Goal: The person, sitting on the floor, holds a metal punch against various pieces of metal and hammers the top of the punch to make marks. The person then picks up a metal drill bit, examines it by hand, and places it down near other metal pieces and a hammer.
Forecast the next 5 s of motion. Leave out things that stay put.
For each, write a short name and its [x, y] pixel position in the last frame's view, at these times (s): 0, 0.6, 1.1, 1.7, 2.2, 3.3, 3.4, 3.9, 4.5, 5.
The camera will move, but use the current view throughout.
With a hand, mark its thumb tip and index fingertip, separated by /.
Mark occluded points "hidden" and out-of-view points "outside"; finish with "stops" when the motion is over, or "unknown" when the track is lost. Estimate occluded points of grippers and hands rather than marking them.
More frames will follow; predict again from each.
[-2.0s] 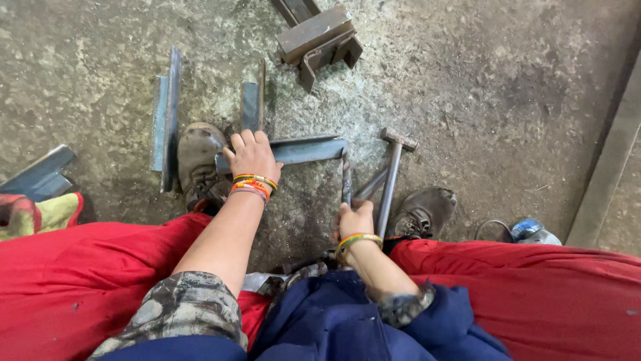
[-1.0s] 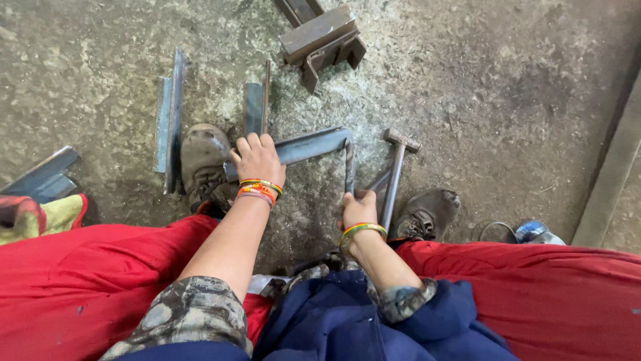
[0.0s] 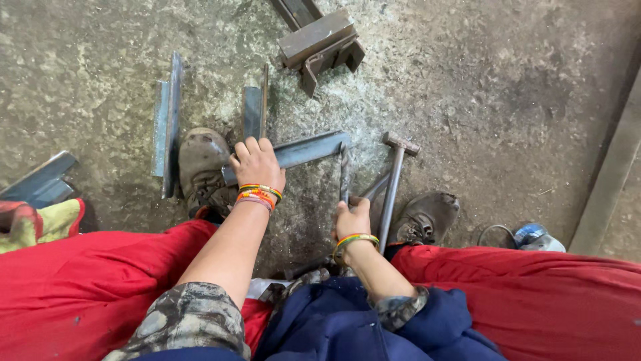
large metal drill bit punch: [345, 183] [348, 179] [349, 174] [351, 171] [347, 174] [355, 177] [369, 162] [411, 133] [364, 177] [378, 161]
right hand: [343, 201]/[351, 198] [343, 197]/[351, 195] [346, 191]/[351, 190] [348, 192]/[354, 191] [348, 194]/[355, 192] [349, 192]/[346, 198] [363, 182]/[355, 188] [374, 173]/[374, 180] [355, 190]/[354, 205] [359, 185]/[359, 199]

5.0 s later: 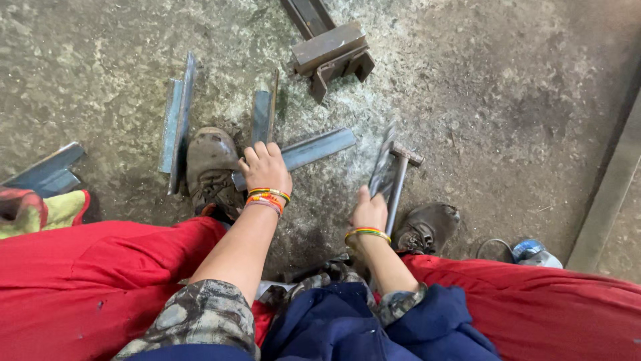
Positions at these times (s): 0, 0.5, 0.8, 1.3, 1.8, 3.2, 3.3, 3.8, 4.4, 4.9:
large metal drill bit punch: [380, 169] [403, 140] [364, 173] [385, 135] [400, 119] [369, 150] [347, 167] [347, 165] [344, 163] [344, 169]
right hand: [361, 192]/[360, 206] [365, 182]/[366, 192] [354, 192]/[354, 206] [363, 177]/[368, 189] [369, 164]/[375, 173] [351, 181]/[360, 191] [342, 191]/[349, 201] [340, 185]/[339, 199] [336, 183]/[335, 199] [336, 186]/[334, 201]

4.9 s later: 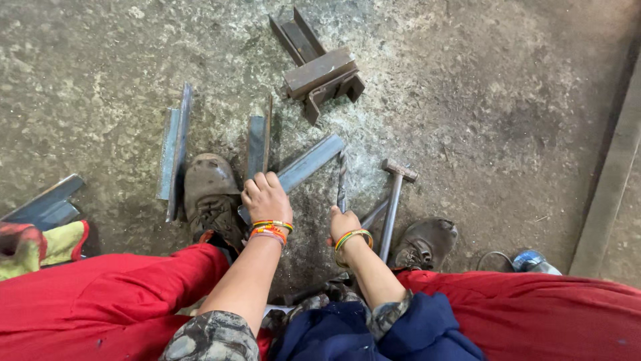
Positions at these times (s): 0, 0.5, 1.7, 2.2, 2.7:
large metal drill bit punch: [343, 187] [346, 175] [350, 194] [354, 190] [308, 153]
steel-handled hammer: [392, 210] [392, 210] [392, 210] [392, 210] [406, 201]
left hand: [276, 188]/[272, 181] [274, 186]/[272, 181] [278, 166]/[281, 156] [345, 206]/[358, 175] [327, 148]/[309, 154]
right hand: [335, 204]/[334, 218] [337, 196]/[336, 210] [343, 211]/[342, 227] [351, 200]/[346, 208] [399, 194]/[413, 198]

